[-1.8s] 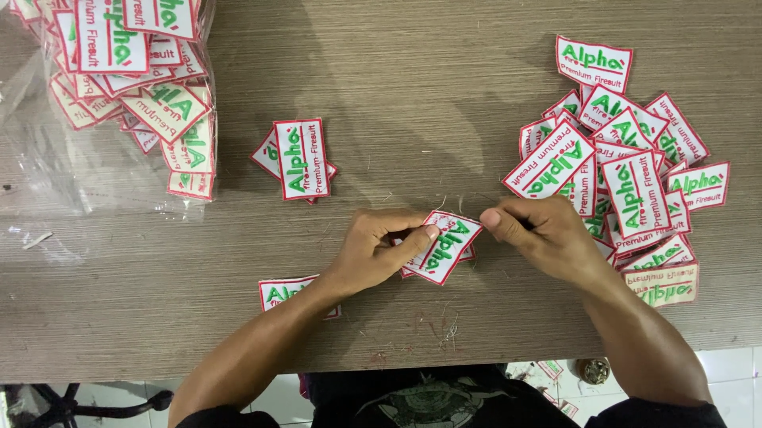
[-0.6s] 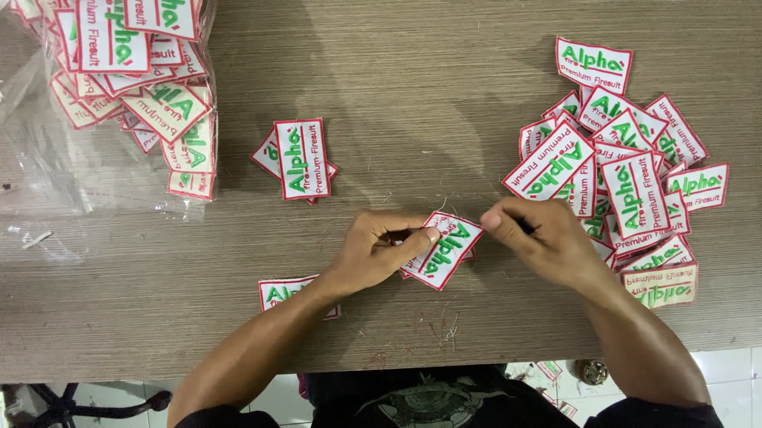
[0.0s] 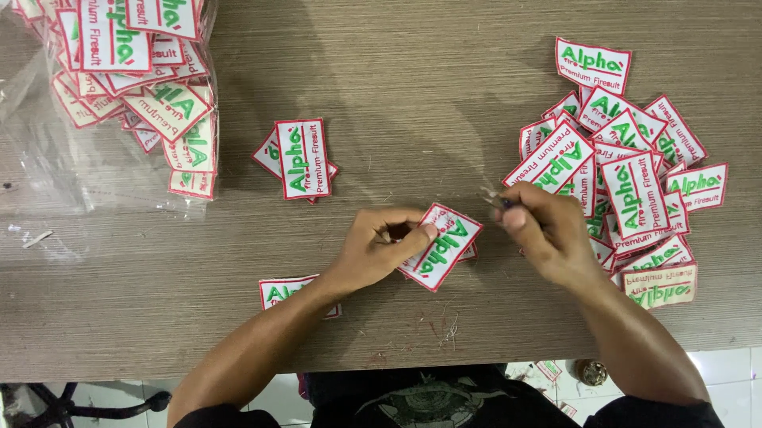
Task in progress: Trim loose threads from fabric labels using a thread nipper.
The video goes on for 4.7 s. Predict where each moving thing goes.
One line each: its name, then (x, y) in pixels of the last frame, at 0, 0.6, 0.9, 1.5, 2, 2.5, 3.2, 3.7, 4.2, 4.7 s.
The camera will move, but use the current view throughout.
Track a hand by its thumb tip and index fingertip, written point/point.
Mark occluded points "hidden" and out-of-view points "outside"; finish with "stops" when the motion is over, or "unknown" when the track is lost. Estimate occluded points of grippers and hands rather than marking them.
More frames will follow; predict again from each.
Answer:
blue-handled thread nipper: (500, 201) (513, 201) (493, 227) (482, 226) (480, 225) (512, 211) (739, 123) (520, 197) (538, 194) (542, 93)
red-bordered Alpha fabric label: (439, 246) (429, 220) (418, 224) (406, 208) (412, 214) (422, 218) (740, 36) (726, 55) stops
red-bordered Alpha fabric label: (468, 251) (468, 251) (468, 251) (468, 251) (468, 251) (468, 251) (468, 251) (443, 228) (431, 219) (429, 227)
large pile of Alpha labels: (613, 162) (613, 162) (613, 162) (613, 162) (613, 162) (613, 162) (613, 162) (613, 162) (613, 162) (573, 130)
left hand: (430, 235)/(438, 228) (456, 283)/(465, 225) (440, 241)/(449, 226) (428, 223)/(428, 208) (432, 223)/(435, 223) (442, 230)/(446, 218) (413, 202)/(423, 192) (442, 233)/(433, 209) (424, 214)/(426, 215) (427, 222)/(430, 217)
right hand: (508, 206)/(499, 230) (477, 208)/(479, 227) (460, 229)/(467, 245) (466, 227)/(489, 215) (463, 224)/(486, 212) (473, 234)/(493, 203) (685, 110)/(674, 106) (491, 187)/(484, 183) (495, 192)/(519, 177) (530, 98)/(533, 57)

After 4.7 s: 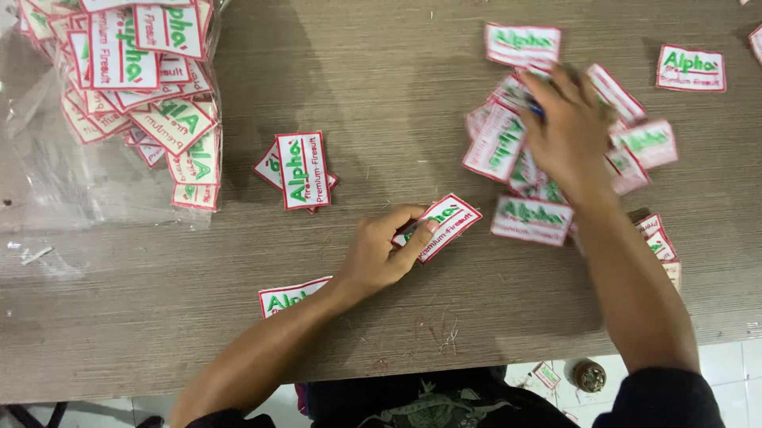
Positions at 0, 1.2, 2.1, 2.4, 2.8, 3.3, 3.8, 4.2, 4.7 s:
blue-handled thread nipper: (532, 105) (548, 223) (525, 150) (485, 211) (488, 209) (532, 184) (549, 165) (525, 191) (529, 186)
red-bordered Alpha fabric label: (441, 226) (447, 228) (448, 218) (437, 235) (442, 229) (466, 194) (484, 167) (467, 189) (474, 184)
large pile of Alpha labels: (563, 137) (460, 38) stops
small bunch of labels with a cream one on top: (661, 256) (623, 184) (523, 77) stops
left hand: (431, 227)/(432, 222) (437, 222)/(438, 223) (436, 212)/(434, 209) (446, 204)/(446, 193) (454, 235)/(441, 195) (400, 231)/(398, 216) (418, 187)/(416, 212) (448, 221)/(437, 184) (435, 206)/(430, 187)
right hand: (521, 109)/(522, 72) (562, 212)/(560, 165) (486, 146)/(487, 168) (454, 217)/(458, 208) (462, 210)/(468, 208) (498, 178)/(499, 185) (518, 156)/(515, 161) (492, 186)/(498, 190) (500, 183)/(500, 188)

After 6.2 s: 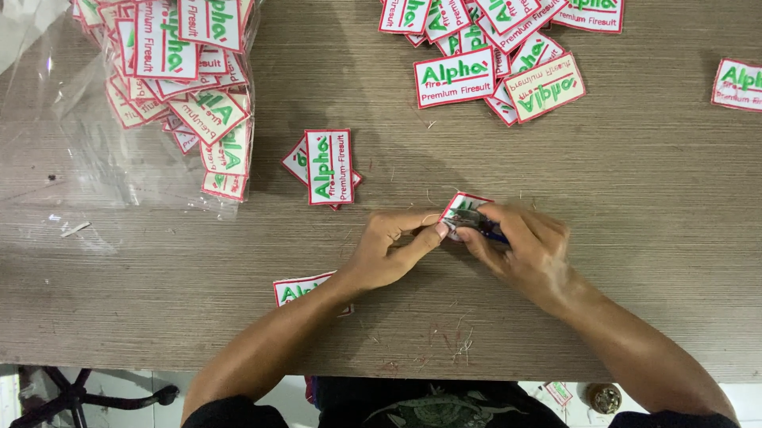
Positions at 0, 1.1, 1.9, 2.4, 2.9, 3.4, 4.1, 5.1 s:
blue-handled thread nipper: (479, 224) (520, 222) (482, 237) (505, 225) (539, 230) (549, 220) (503, 231) (502, 226)
red-bordered Alpha fabric label: (467, 214) (454, 211) (432, 213) (428, 214) (436, 216) (442, 211) (457, 247) (446, 253)
left hand: (445, 229)/(454, 225) (443, 223)/(437, 215) (433, 228)/(433, 238) (432, 242)/(435, 249) (447, 246)/(448, 251) (443, 242)/(447, 250) (451, 232)/(448, 207) (449, 229)/(451, 212)
right hand: (464, 225)/(481, 211) (490, 222)/(501, 199) (470, 236)/(488, 228) (483, 228)/(502, 216) (505, 222)/(503, 234) (513, 240)/(518, 215) (467, 228)/(469, 232) (482, 219)/(482, 225)

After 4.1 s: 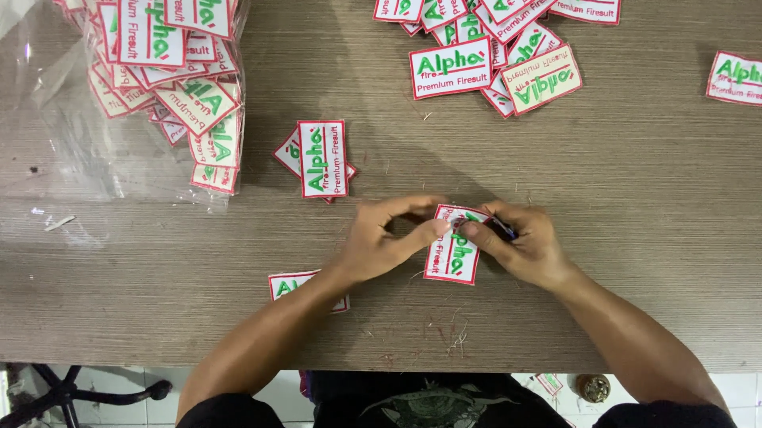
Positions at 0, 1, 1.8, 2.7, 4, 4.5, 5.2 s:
blue-handled thread nipper: (501, 227) (501, 222) (496, 229) (558, 183) (545, 232) (494, 216) (500, 224)
red-bordered Alpha fabric label: (455, 244) (444, 250) (448, 245) (484, 189) (486, 195) (439, 217) (453, 230)
left hand: (449, 228)/(447, 203) (447, 225)/(449, 208) (446, 224)/(450, 211) (446, 223)/(443, 191) (412, 207)/(447, 206) (432, 203)/(432, 191) (459, 252)/(455, 206)
right hand: (465, 225)/(467, 228) (480, 216)/(480, 221) (466, 235)/(473, 229) (527, 174)/(522, 185) (516, 212)/(524, 208) (480, 225)/(500, 199) (471, 223)/(481, 218)

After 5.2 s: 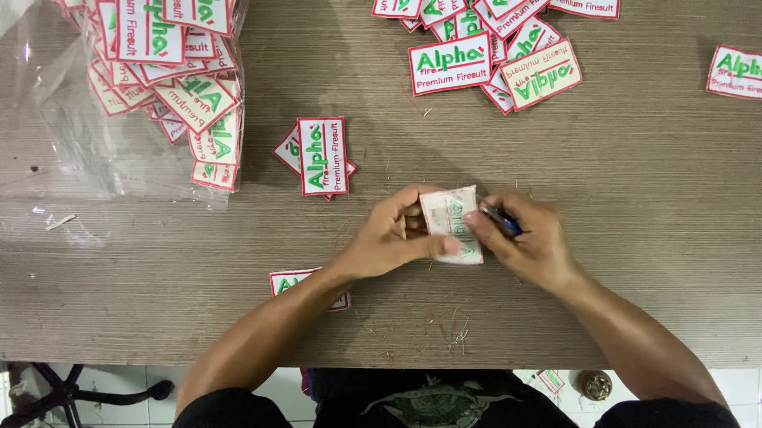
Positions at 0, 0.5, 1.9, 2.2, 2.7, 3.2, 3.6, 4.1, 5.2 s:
blue-handled thread nipper: (500, 219) (511, 215) (535, 195) (521, 203) (500, 198) (489, 208) (490, 227) (483, 228) (486, 232)
red-bordered Alpha fabric label: (452, 225) (459, 221) (477, 198) (465, 208) (459, 218) (451, 231) stops
left hand: (458, 247)/(454, 201) (441, 256)/(428, 179) (364, 168)/(414, 205) (442, 214)/(444, 168) (445, 209)/(451, 189) (444, 216)/(454, 197) (439, 205)/(445, 185) (440, 199)/(445, 191) (439, 203)/(443, 195)
right hand: (470, 218)/(481, 213) (481, 207)/(488, 216) (508, 187)/(505, 202) (490, 196)/(493, 205) (488, 199)/(507, 182) (479, 208)/(496, 193) (476, 233)/(499, 212) (476, 232)/(494, 216) (471, 233)/(494, 219)

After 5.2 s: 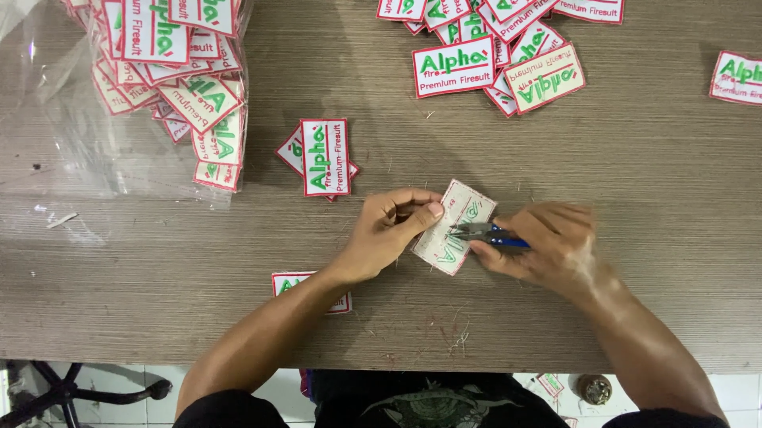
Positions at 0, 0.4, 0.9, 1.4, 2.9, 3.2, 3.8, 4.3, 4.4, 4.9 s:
blue-handled thread nipper: (488, 234) (489, 238) (489, 240) (509, 226) (498, 205) (496, 208) (494, 213) (501, 213) (501, 214) (490, 218)
red-bordered Alpha fabric label: (454, 227) (458, 223) (464, 231) (454, 235) (447, 229) (442, 234) (442, 234) (443, 238) (443, 238) (440, 244)
left hand: (442, 204)/(446, 197) (439, 201)/(444, 194) (450, 221)/(457, 213) (450, 220)/(450, 203) (439, 217)/(443, 201) (441, 217)/(450, 205) (444, 219)/(454, 202) (448, 221)/(456, 202) (449, 223)/(456, 200) (443, 223)/(456, 205)
right hand: (473, 235)/(496, 222) (477, 240)/(497, 230) (494, 207)/(478, 210) (471, 217)/(474, 222) (489, 207)/(507, 187) (486, 204)/(502, 187) (483, 209)/(494, 197) (490, 210)/(505, 194) (486, 213)/(504, 195) (481, 221)/(498, 201)

